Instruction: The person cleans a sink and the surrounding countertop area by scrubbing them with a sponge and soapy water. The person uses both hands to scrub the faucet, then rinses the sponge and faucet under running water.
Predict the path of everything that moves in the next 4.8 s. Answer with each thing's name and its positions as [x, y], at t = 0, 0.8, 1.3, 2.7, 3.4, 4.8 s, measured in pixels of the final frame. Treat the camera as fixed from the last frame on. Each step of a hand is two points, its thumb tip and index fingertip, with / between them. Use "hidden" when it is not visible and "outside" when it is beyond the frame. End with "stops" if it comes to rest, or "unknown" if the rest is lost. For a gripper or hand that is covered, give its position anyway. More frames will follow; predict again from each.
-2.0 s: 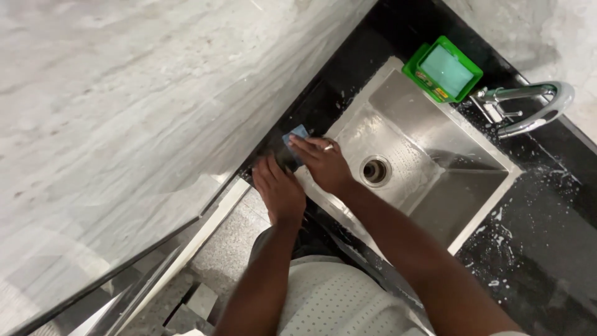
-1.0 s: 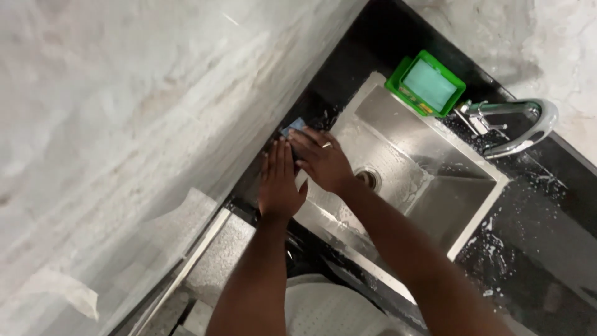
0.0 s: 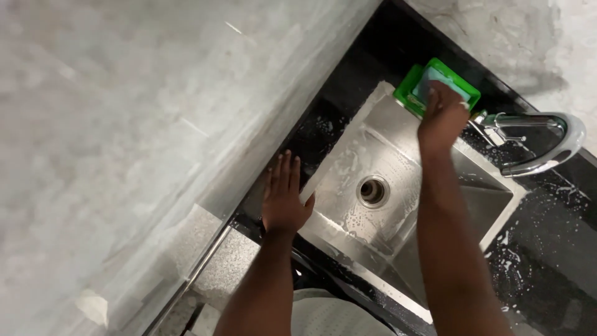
blue scrub sponge: [425, 88] [322, 100] [334, 89] [296, 142] [296, 151] [363, 90]
left hand: [313, 193]/[294, 156] [311, 191]/[293, 154] [310, 191]/[293, 152] [308, 187]/[283, 149] [307, 190]/[284, 149] [344, 150]/[344, 110]
right hand: [430, 93]/[430, 86] [318, 135]/[317, 108] [316, 135]/[326, 96] [304, 187]/[295, 154] [309, 183]/[293, 157] [350, 128]/[362, 94]

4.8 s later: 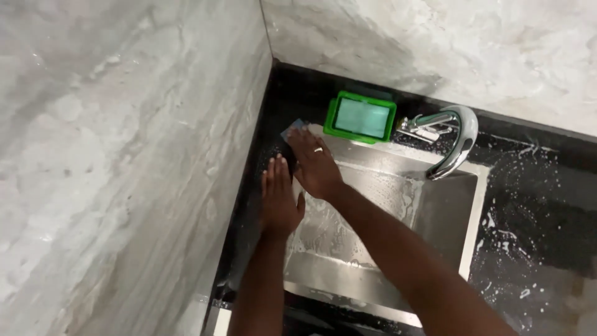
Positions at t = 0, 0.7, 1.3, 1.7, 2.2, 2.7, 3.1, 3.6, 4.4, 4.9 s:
blue scrub sponge: [293, 131] [283, 128] [280, 96] [277, 111] [291, 111] [278, 110] [297, 131] [298, 161] [291, 276] [299, 299]
left hand: [302, 191]/[282, 159] [300, 184]/[275, 154] [299, 182]/[268, 154] [298, 181]/[269, 153] [300, 184]/[270, 155] [299, 181]/[269, 155] [300, 180]/[274, 156] [283, 181]/[288, 168] [272, 245]/[279, 237] [269, 253]/[276, 245]
right hand: [300, 167]/[294, 134] [290, 163]/[282, 131] [280, 137]/[276, 99] [283, 148]/[270, 119] [277, 148]/[289, 113] [277, 145]/[275, 111] [295, 165]/[292, 137] [299, 194]/[293, 171] [297, 289]/[287, 272] [308, 327]/[298, 317]

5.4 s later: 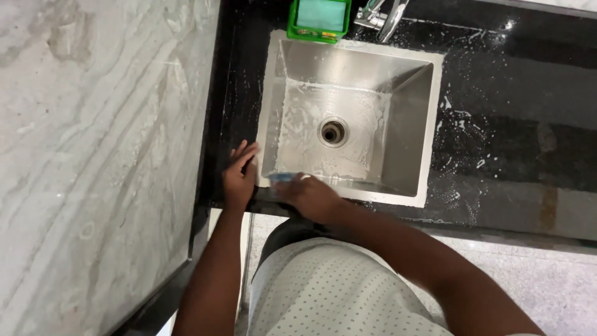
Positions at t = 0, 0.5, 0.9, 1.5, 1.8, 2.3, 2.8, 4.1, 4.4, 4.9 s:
blue scrub sponge: [282, 178] [319, 182] [340, 182] [340, 180] [352, 187] [354, 192] hidden hidden [369, 188] [377, 192]
left hand: [253, 160]/[257, 150] [287, 181]/[283, 171] [315, 180]/[313, 176] [316, 178]/[313, 177] [316, 178]/[313, 179] [315, 177]/[311, 178] [316, 177]/[311, 179] [314, 176]/[310, 177] [313, 176]/[309, 178] [345, 191]/[342, 177]
right hand: [295, 201]/[278, 193] [330, 202]/[318, 181] [346, 191]/[342, 187] [344, 186]/[344, 183] [356, 186]/[360, 184] [358, 187]/[363, 180] [358, 188]/[360, 175] [348, 191]/[351, 174] [372, 201]/[369, 190] [383, 199]/[381, 192]

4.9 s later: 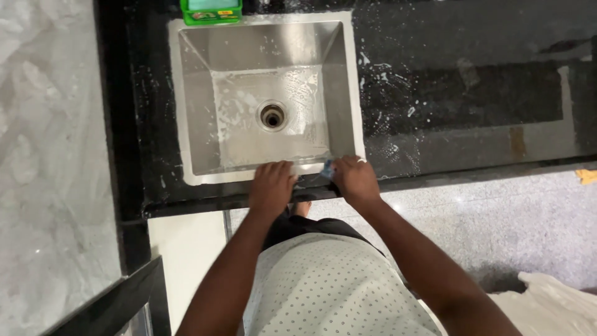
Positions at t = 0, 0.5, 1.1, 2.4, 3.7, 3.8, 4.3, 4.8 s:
blue scrub sponge: [328, 170] [336, 172] [348, 170] [321, 163] [311, 160] [310, 164] [307, 170] [333, 165]
left hand: [294, 177]/[289, 164] [321, 175]/[320, 159] [319, 173]/[316, 159] [310, 173]/[314, 156] [296, 171]/[304, 146] [296, 170]/[304, 147] [298, 170]/[305, 150] [305, 169]/[308, 153]
right hand: [334, 175]/[331, 168] [346, 173]/[345, 169] [360, 166]/[356, 165] [327, 170]/[325, 155] [317, 170]/[312, 162] [317, 171]/[313, 164] [314, 178]/[308, 169] [342, 167]/[337, 160]

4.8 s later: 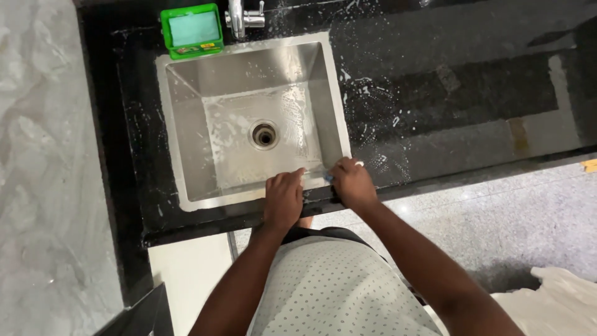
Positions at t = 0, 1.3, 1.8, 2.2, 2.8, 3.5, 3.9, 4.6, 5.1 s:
blue scrub sponge: [329, 177] hidden [369, 165] [373, 155] [380, 160] [370, 142] [352, 146] [360, 127] [340, 131]
left hand: [301, 184]/[303, 168] [333, 176]/[339, 158] [351, 174]/[353, 158] [355, 177]/[358, 160] [359, 185]/[369, 166] [346, 171]/[346, 152] [342, 165]/[340, 143] [339, 160]/[336, 138] [332, 157]/[326, 141]
right hand: [337, 179]/[332, 172] [347, 169]/[344, 164] [381, 167]/[374, 165] [381, 164]/[373, 163] [386, 177]/[384, 153] [366, 189]/[366, 152] [359, 176]/[352, 151] [372, 134]/[373, 108] [348, 165]/[336, 134]

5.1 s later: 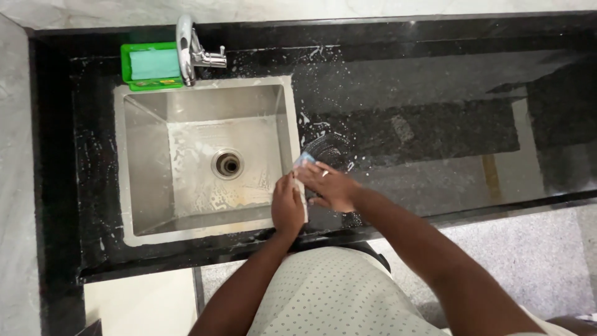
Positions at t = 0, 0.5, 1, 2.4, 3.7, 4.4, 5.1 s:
blue scrub sponge: [304, 162] [313, 145] [301, 143] [303, 83] [311, 67] [320, 74] [313, 101]
left hand: [296, 188]/[291, 172] [283, 175]/[284, 167] [288, 167]/[287, 156] [312, 118]/[290, 98] [307, 117]/[293, 90] [306, 116]/[293, 91] [300, 112]/[291, 93]
right hand: [312, 197]/[300, 165] [314, 188]/[303, 155] [311, 176]/[298, 146] [313, 121]/[295, 97] [317, 102]/[303, 70] [321, 109]/[310, 83] [320, 111]/[312, 98]

